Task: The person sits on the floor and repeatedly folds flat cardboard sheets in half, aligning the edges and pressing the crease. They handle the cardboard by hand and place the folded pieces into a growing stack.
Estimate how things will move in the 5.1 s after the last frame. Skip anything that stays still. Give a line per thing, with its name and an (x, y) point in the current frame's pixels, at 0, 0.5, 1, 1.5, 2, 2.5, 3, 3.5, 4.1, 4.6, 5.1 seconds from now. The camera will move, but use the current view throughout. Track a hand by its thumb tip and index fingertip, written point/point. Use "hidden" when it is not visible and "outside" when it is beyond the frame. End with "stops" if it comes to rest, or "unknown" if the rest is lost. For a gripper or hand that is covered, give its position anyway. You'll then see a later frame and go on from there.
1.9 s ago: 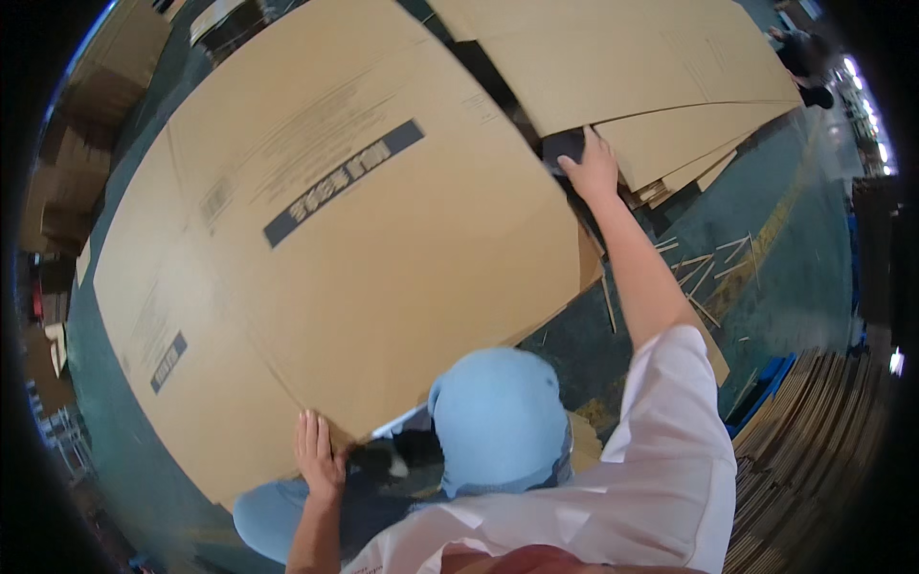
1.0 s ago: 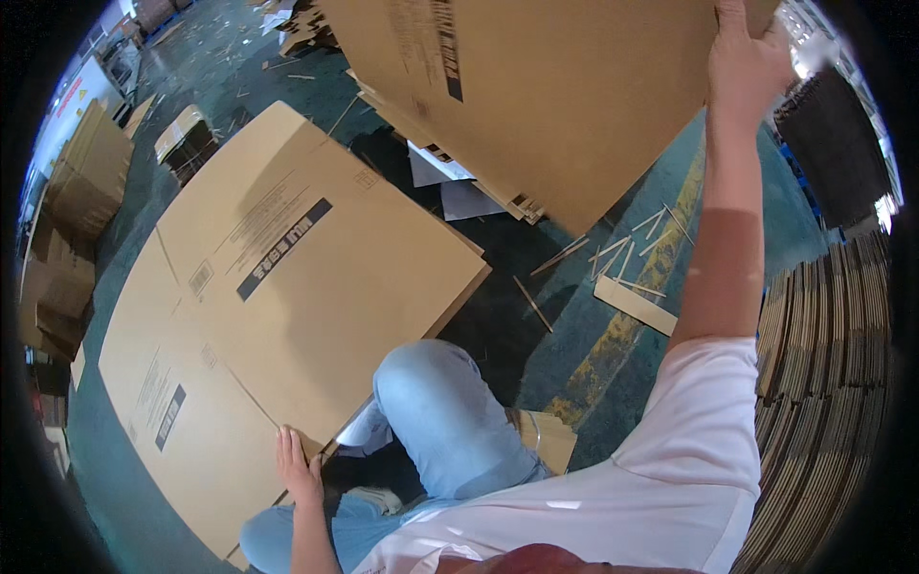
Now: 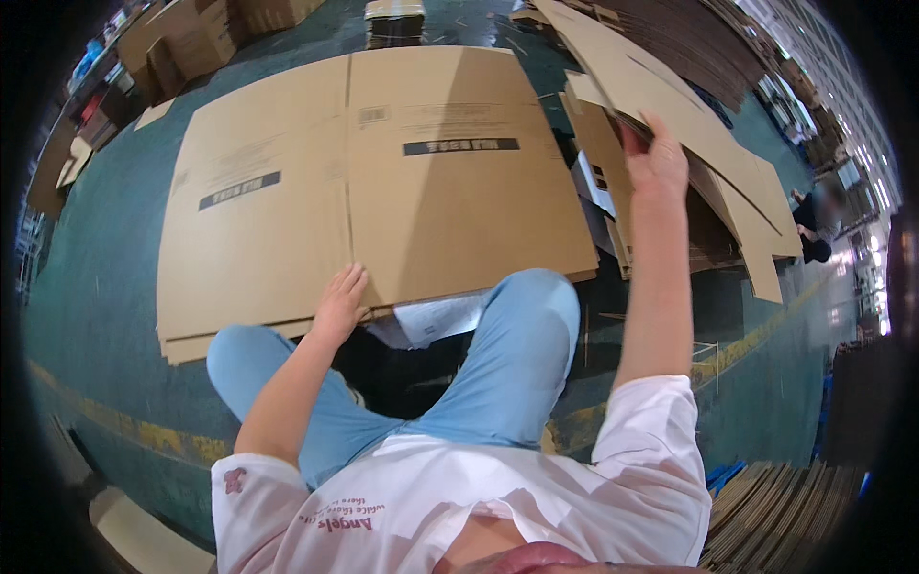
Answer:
MUJI-printed cardboard sheet: (682, 129) (429, 155) (392, 191) (374, 184) (426, 195) (421, 197) (460, 196) (424, 183) (338, 205) (343, 205) (364, 200)
left hand: (363, 311)/(365, 273) (377, 299)/(382, 265) (366, 287)/(365, 261) (375, 301)/(372, 273) (389, 352)/(379, 317) (359, 331)/(365, 311) (358, 331)/(364, 313) (356, 327)/(362, 309) (365, 315)/(373, 298) (361, 313)/(368, 300) (369, 326)/(368, 285)
right hand: (648, 109)/(652, 111) (191, 238)/(197, 255) (510, 209)/(526, 200) (546, 231)/(550, 220) (419, 315)/(417, 330) (518, 125)/(509, 109) (636, 263)/(656, 260) (673, 222)/(686, 217) (457, 230)/(430, 188) (399, 294)/(397, 279) (412, 316)/(399, 295)

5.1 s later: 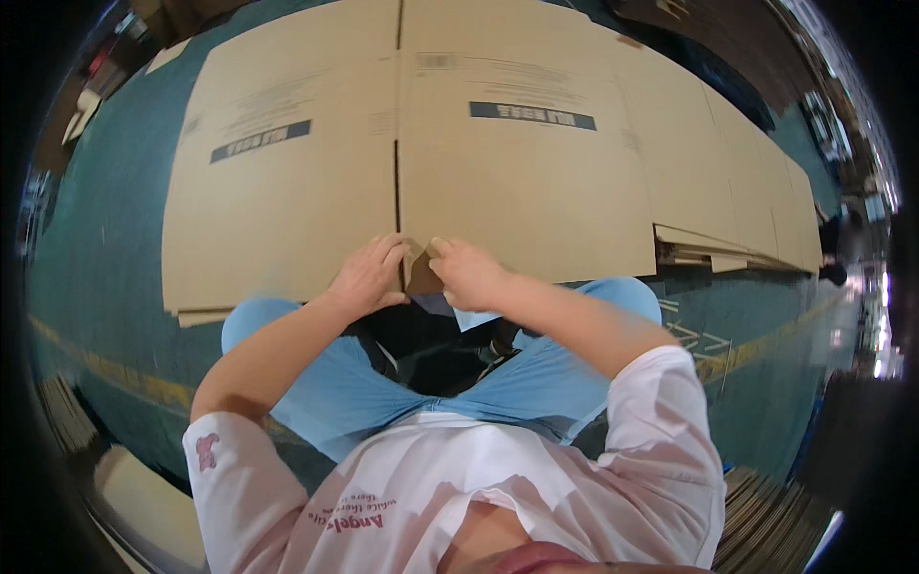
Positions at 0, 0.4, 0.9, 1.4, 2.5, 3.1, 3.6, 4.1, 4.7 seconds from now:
MUJI-printed cardboard sheet: (409, 158) (402, 178) (435, 214) (430, 217) (404, 186) (401, 157) (392, 175) (397, 181) (383, 135)
MUJI-printed cardboard sheet: (725, 172) (725, 172) (725, 172) (725, 172) (725, 172) (725, 172) (725, 172) (725, 172) (695, 168)
left hand: (405, 298)/(408, 254) (397, 309)/(412, 267) (180, 148)/(186, 163) (137, 154)/(131, 175) (375, 265)/(378, 210) (409, 299)/(412, 256) (404, 305)/(407, 263) (411, 310)/(413, 283) (382, 304)/(392, 275)
right hand: (451, 288)/(437, 264) (627, 127)/(634, 132) (672, 120)/(674, 131) (665, 105)/(676, 123) (409, 147)/(451, 108) (404, 168)/(430, 133) (639, 133)/(640, 140) (640, 102)/(642, 115) (648, 220)/(658, 204)

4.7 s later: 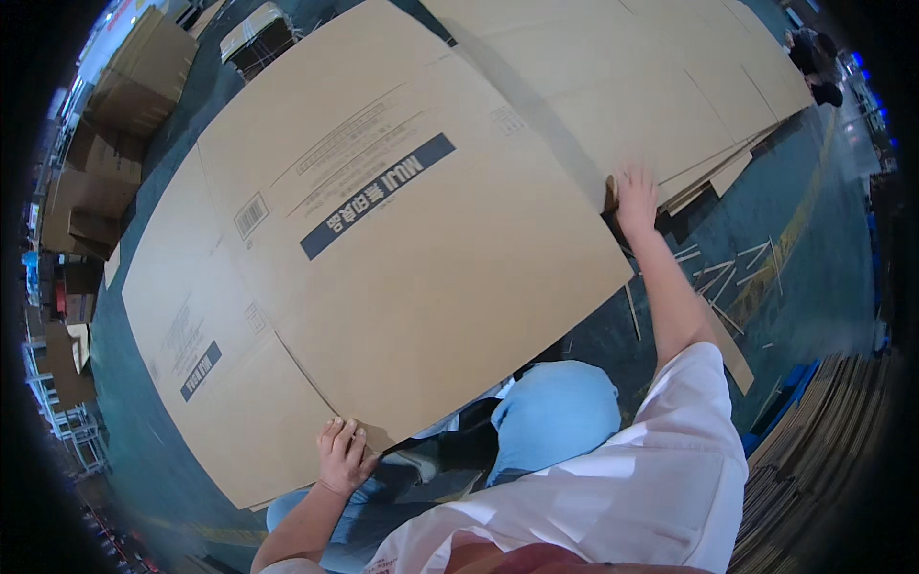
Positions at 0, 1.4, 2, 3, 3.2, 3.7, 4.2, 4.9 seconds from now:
MUJI-printed cardboard sheet: (632, 79) (661, 141) (579, 90) (306, 373) (284, 381) (293, 371) (313, 376) (385, 276)
left hand: (375, 455)/(364, 435) (376, 434)/(364, 413) (382, 425)/(369, 402) (378, 425)/(365, 402) (384, 429)/(372, 406) (390, 437)/(382, 415) (376, 495)/(362, 477) (351, 465)/(348, 460)
right hand: (611, 184)/(613, 157) (716, 249)/(723, 256) (663, 296)/(678, 255) (381, 533)/(312, 539) (404, 413)/(346, 418) (368, 437)/(326, 428) (362, 408)/(334, 389) (685, 209)/(696, 218)

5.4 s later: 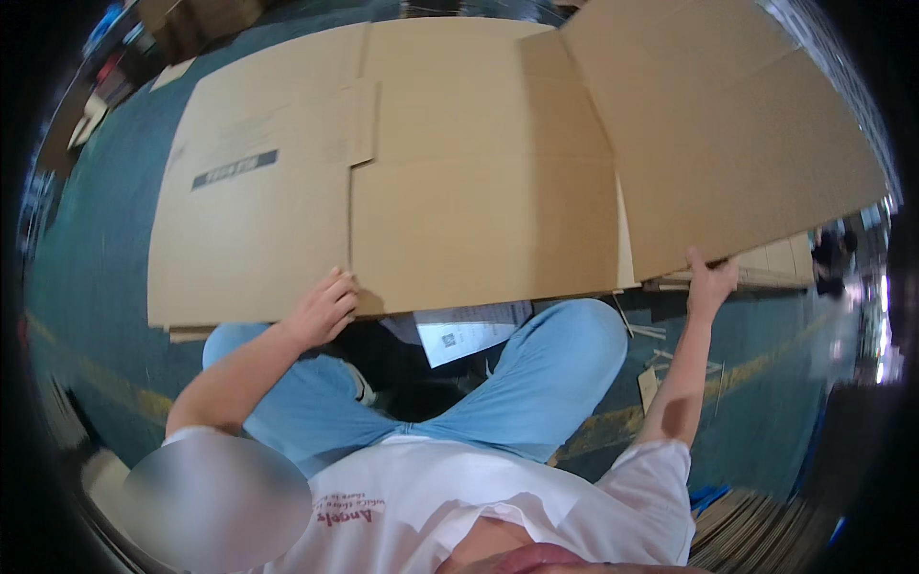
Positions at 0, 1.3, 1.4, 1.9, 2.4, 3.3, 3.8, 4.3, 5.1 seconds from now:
MUJI-printed cardboard sheet: (488, 172) (372, 179) (364, 181) (376, 212) (376, 211) (366, 207) (374, 201) (378, 212) (372, 215)
left hand: (349, 316)/(352, 305) (357, 329)/(362, 285) (353, 333)/(360, 292) (363, 339)/(373, 314) (378, 326)/(391, 315) (188, 171)/(174, 178) (135, 170)/(140, 189) (156, 178)/(148, 194) (376, 312)/(376, 274)
right hand: (695, 247)/(717, 237) (455, 232)/(454, 221) (542, 161)/(549, 163) (627, 118)/(630, 135) (626, 105)/(624, 117) (607, 107)/(616, 111) (611, 100)/(611, 111) (591, 105)/(604, 107) (374, 192)/(400, 152)

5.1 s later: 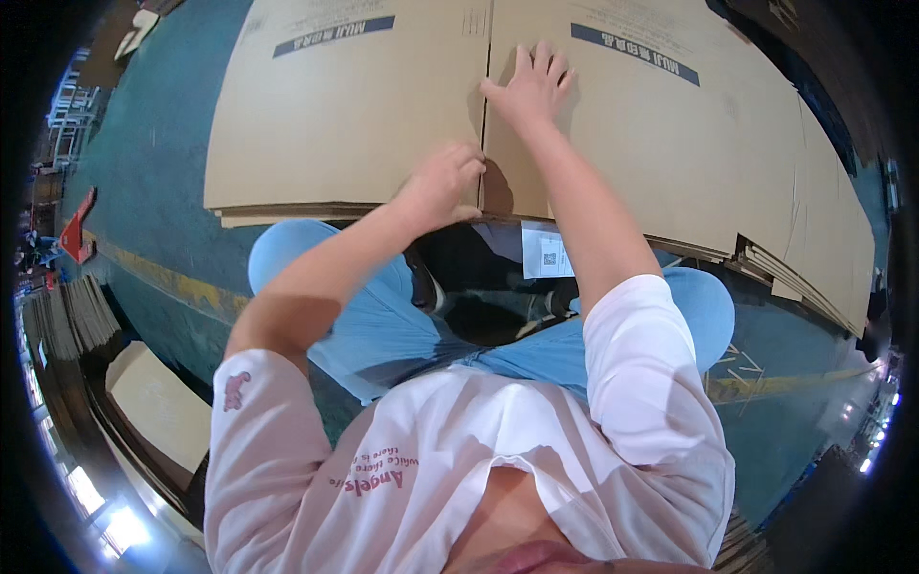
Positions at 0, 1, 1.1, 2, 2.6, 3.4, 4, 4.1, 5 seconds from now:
MUJI-printed cardboard sheet: (481, 108) (582, 81) (582, 81) (582, 81) (582, 81) (582, 81) hidden hidden hidden
MUJI-printed cardboard sheet: (811, 194) (811, 194) (768, 191) (822, 206) (750, 202) (744, 72) hidden hidden (508, 77)
left hand: (473, 214)/(483, 172) (442, 215)/(466, 182) (439, 215)/(463, 183) (455, 197)/(481, 171) (459, 201)/(477, 171) (478, 199)/(491, 167) unknown
right hand: (489, 83)/(526, 46) (734, 225)/(752, 213) (715, 237)/(730, 221) unknown

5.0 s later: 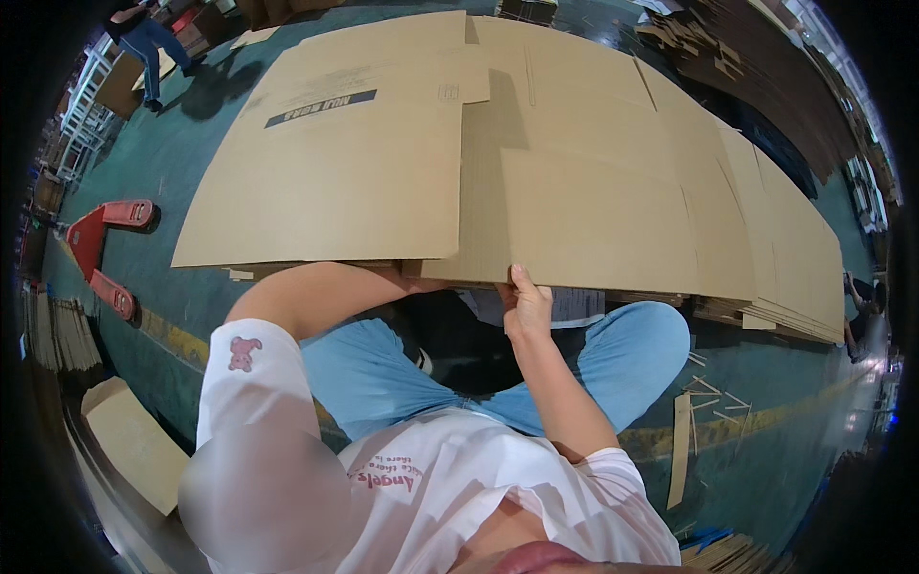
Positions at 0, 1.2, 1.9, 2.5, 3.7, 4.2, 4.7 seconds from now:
MUJI-printed cardboard sheet: (481, 165) (568, 183) (614, 155) (435, 146) (455, 138) (460, 187) (463, 199)
right hand: (516, 265)/(521, 255) (730, 303)/(735, 303) (727, 274)/(745, 264) (560, 220)/(545, 178) (637, 178)/(643, 169) (707, 151)/(703, 163) (702, 133)/(709, 149)

